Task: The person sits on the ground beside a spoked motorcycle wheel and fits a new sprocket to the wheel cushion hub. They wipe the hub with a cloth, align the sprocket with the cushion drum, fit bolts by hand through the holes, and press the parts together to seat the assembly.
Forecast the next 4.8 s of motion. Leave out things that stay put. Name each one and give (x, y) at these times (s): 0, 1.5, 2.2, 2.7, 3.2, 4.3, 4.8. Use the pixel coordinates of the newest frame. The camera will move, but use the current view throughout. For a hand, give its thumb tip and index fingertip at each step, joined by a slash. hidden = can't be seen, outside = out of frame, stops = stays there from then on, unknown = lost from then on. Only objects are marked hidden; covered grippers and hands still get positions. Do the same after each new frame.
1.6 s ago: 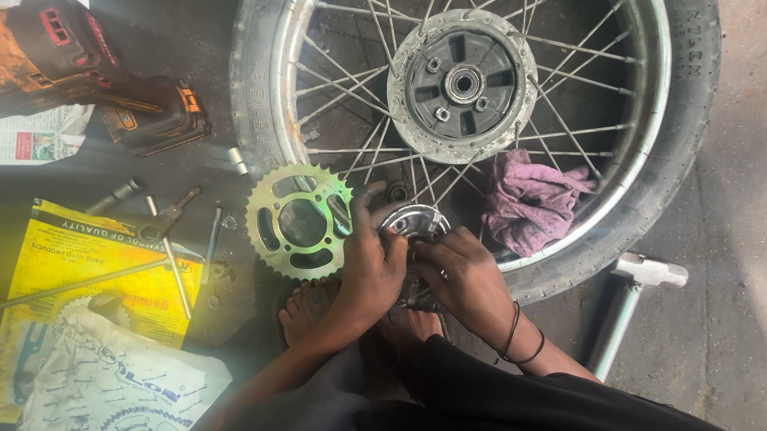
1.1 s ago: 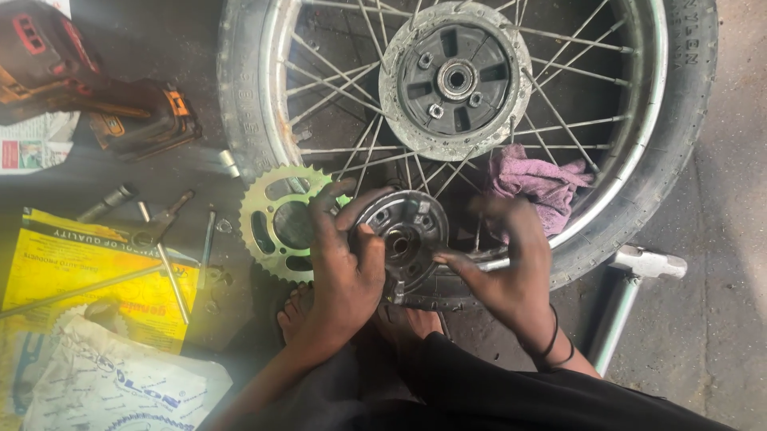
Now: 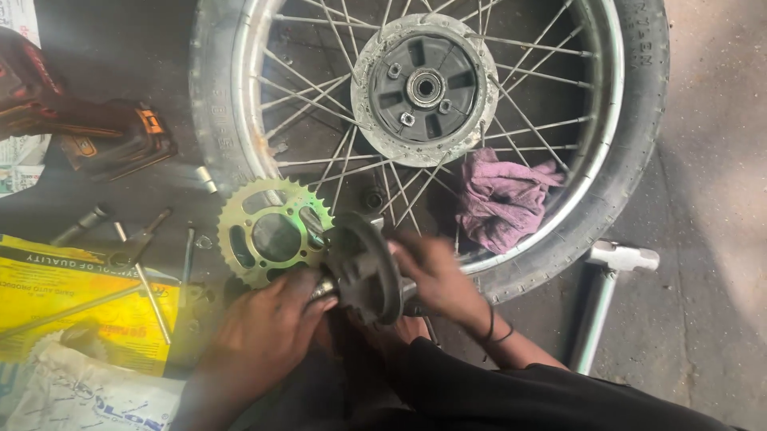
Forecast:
dark round cushion hub: (363, 271) (366, 278) (374, 279) (384, 268) (384, 272) (360, 247) (384, 223)
small dark spacer ring: (374, 199) (359, 189) (366, 283) (380, 272) (375, 287) hidden hidden
left hand: (329, 307)/(312, 273) (378, 312)/(367, 270) (380, 310)/(350, 252) (386, 307)/(362, 248) (384, 305)/(378, 274) (261, 258)/(254, 248) (221, 238)/(246, 236)
right hand: (391, 251)/(385, 239) (389, 201)/(384, 200) (383, 302)/(361, 273) (401, 304)/(381, 231) (397, 304)/(380, 232) (370, 250)/(364, 216) (389, 224)/(390, 189)

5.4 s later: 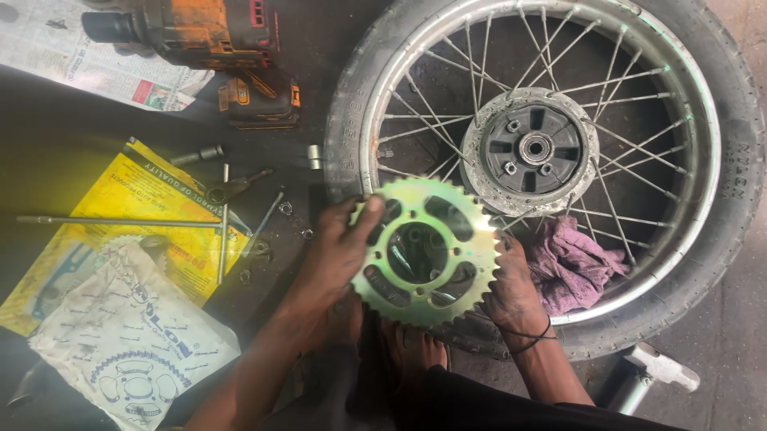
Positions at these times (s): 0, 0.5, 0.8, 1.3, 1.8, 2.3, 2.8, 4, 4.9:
gold toothed sprocket: (421, 251) (433, 264) (435, 266) (433, 278) (429, 284) (419, 270) (454, 265) (438, 266) (439, 257)
dark round cushion hub: (431, 254) (434, 266) (432, 268) (429, 282) (426, 286) (414, 267) (445, 266) (435, 262) (448, 257)
flat metal lock plate: (258, 249) (258, 249) (258, 249) (258, 249) (258, 249) (258, 249) (258, 249) (309, 224) hidden
left hand: (376, 201)/(391, 214) (402, 209)/(412, 226) (398, 201)/(411, 231) (417, 220)/(397, 213) (400, 227)/(391, 232) (366, 232)/(368, 242) (289, 240)/(294, 240) (324, 229)/(323, 225) (487, 251)/(479, 246)
right hand: (483, 236)/(473, 228) (479, 249)/(463, 241) (478, 257)/(462, 247) (478, 256)/(460, 249) (484, 246)/(453, 243) (502, 261)/(454, 244) (479, 273)/(462, 234) (476, 268)/(462, 245) (506, 243)/(475, 229)

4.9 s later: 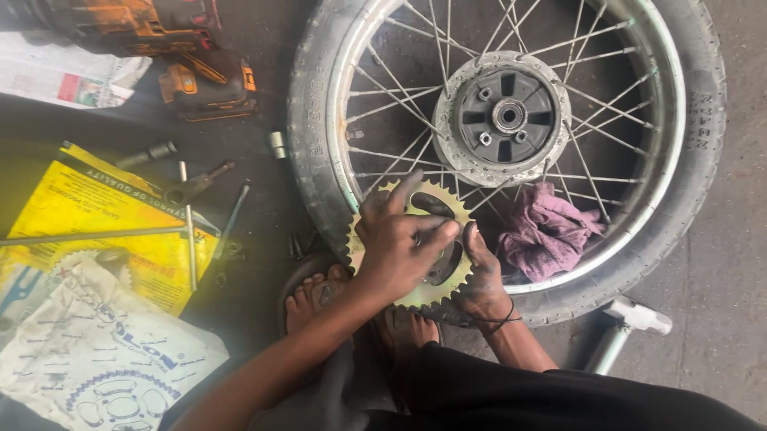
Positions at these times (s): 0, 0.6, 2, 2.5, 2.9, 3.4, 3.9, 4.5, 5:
gold toothed sprocket: (411, 244) (414, 239) (409, 228) (414, 227) (416, 231) (416, 227) (408, 228) (419, 223) (414, 224)
dark round cushion hub: (419, 243) (415, 235) (409, 224) (414, 227) hidden hidden hidden hidden hidden
short dark bolt: hidden hidden (278, 226) (439, 230) (445, 223) hidden hidden hidden hidden
left hand: (455, 234)/(447, 229) (441, 250)/(431, 216) (295, 231)/(289, 222) (441, 239)/(437, 214) (444, 233)/(443, 206) (451, 234)/(450, 206) (427, 225)/(448, 201) (441, 226)/(459, 199) (450, 238)/(456, 204)
right hand: (475, 224)/(444, 212) (477, 218)/(448, 205) (481, 214)/(448, 200) (483, 212)/(445, 197) (484, 212)/(449, 196) (482, 210)/(448, 194) (476, 206)/(442, 194) (484, 201)/(448, 184) (481, 202)/(443, 182)

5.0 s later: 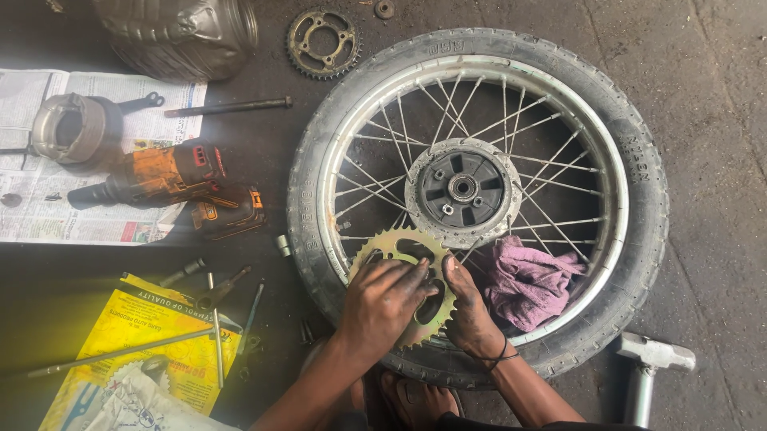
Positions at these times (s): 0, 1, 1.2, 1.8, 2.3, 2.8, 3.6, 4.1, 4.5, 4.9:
gold toothed sprocket: (401, 287) (401, 300) (401, 296) (401, 294) (399, 299) (400, 311) (422, 324) (412, 333) (408, 343) (413, 341)
dark round cushion hub: hidden (409, 303) (408, 302) (408, 302) (398, 305) (399, 314) (415, 324) (401, 323) (389, 319) (387, 329)
short dark bolt: hidden (425, 284) (420, 283) hidden hidden hidden (436, 321) (426, 320) hidden hidden
left hand: (429, 292)/(426, 262) (411, 293)/(420, 277) (405, 288)/(403, 264) (395, 285)/(420, 269) (408, 304)/(410, 215) (398, 299)/(403, 269) (421, 329)/(410, 280) (411, 311)/(392, 281) (380, 317)/(390, 289) (359, 363)/(390, 311)
right hand: (453, 259)/(425, 251) (444, 271)/(436, 266) (439, 275)/(419, 267) (441, 275)/(428, 267) (426, 271)/(405, 240) (416, 268)/(428, 233) (444, 344)/(442, 328) (438, 335)/(436, 316) (430, 342)/(429, 325) (432, 332)/(428, 316)

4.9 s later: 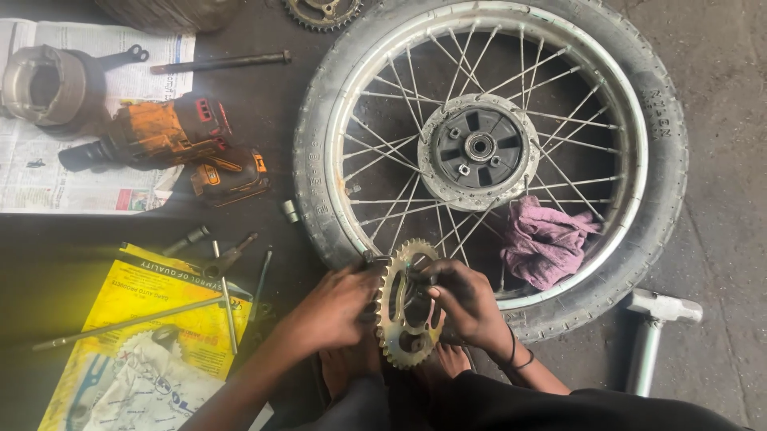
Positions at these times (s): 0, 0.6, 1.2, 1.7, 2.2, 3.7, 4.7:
gold toothed sprocket: (411, 303) (444, 281) (442, 275) (431, 269) (425, 267) (430, 259) (419, 254)
dark round cushion hub: (383, 291) (387, 271) (397, 270) (399, 270) (396, 263) (396, 257) (427, 260)
short dark bolt: hidden hidden hidden (448, 267) (445, 263) (458, 250) (421, 224)
left hand: (355, 326)/(386, 273) (381, 276)/(380, 252) (403, 285)/(386, 262) (418, 289)/(399, 267) (407, 281)/(392, 260) (411, 284)/(390, 255) (402, 254)/(401, 239)
right hand: (431, 293)/(427, 277) (476, 265)/(462, 258) (476, 272)/(464, 260) (464, 270)/(455, 255) (448, 279)/(442, 262) (470, 257)/(469, 235) (429, 278)/(432, 212)

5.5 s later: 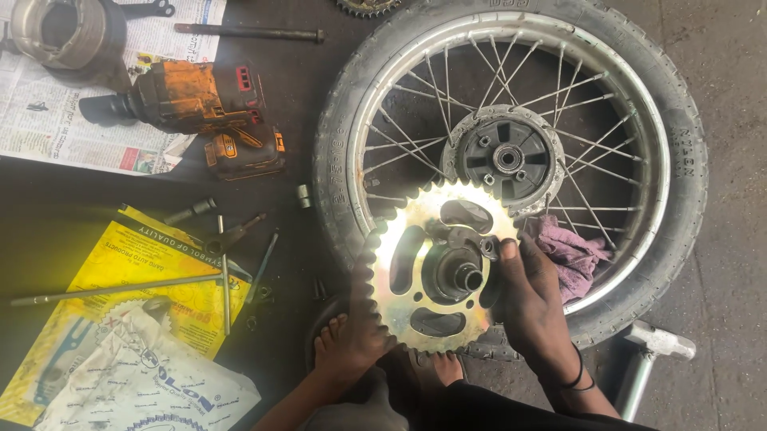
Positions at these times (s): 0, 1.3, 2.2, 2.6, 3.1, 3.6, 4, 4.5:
gold toothed sprocket: (443, 267) (440, 291) (432, 312) (409, 302) (394, 300) (393, 296) (388, 291) (387, 292)
dark round cushion hub: (457, 272) (442, 283) (440, 285) (426, 282) (407, 285) (402, 287) (396, 282) (396, 283)
left hand: (400, 350)/(383, 333) (400, 269)/(413, 245) (388, 308)/(415, 274) (371, 314)/(341, 277) (377, 309)/(388, 306) (380, 316)/(380, 314) (384, 321)/(379, 307) (384, 325)/(383, 312)
right hand: (507, 244)/(485, 245) (462, 272)/(444, 199) (436, 342)/(450, 310) (421, 325)/(437, 292) (399, 341)/(399, 320) (477, 195)/(486, 180) (395, 305)/(402, 292) (384, 317)/(387, 295)

